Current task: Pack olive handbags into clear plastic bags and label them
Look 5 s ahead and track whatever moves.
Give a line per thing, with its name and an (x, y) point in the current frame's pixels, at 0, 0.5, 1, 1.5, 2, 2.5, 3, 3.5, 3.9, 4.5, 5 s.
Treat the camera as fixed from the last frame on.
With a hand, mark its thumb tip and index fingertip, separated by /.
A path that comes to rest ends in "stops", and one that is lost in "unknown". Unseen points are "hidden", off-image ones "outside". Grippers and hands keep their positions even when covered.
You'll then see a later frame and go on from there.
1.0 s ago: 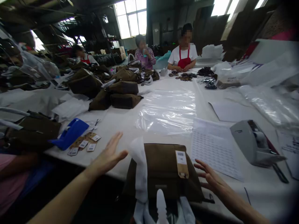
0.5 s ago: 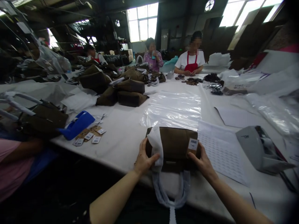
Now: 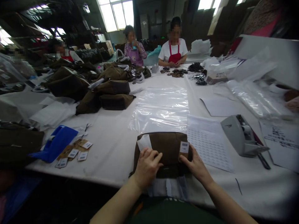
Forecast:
left hand: (162, 167)/(166, 159) (158, 138)/(158, 137) (115, 132)/(116, 133) (164, 138)/(159, 128) (156, 131)/(155, 128) (158, 135)/(156, 129) (156, 134)/(154, 130) (142, 143)/(143, 142) (131, 140)/(132, 142) (197, 191)/(195, 166) (167, 151)/(161, 135)
right hand: (182, 155)/(188, 143) (177, 148)/(176, 137) (170, 146)/(171, 134) (165, 140)/(164, 130) (165, 139)/(163, 130) (165, 138)/(164, 130) (165, 139)/(164, 130) (166, 139)/(164, 131) (166, 139)/(164, 131) (166, 139)/(164, 131) (166, 143)/(162, 133)

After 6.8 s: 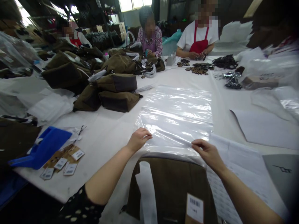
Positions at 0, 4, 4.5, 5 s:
olive handbag with white-wrapped straps: (169, 194) hidden (169, 194) (170, 203)
clear plastic bag: (175, 121) hidden (172, 138) (172, 145)

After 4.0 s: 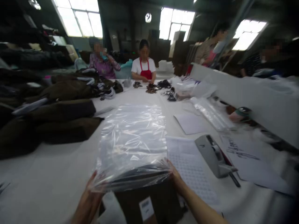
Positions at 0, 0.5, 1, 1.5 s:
olive handbag with white-wrapped straps: hidden (140, 217) outside outside
clear plastic bag: hidden (136, 156) (131, 166) (132, 183)

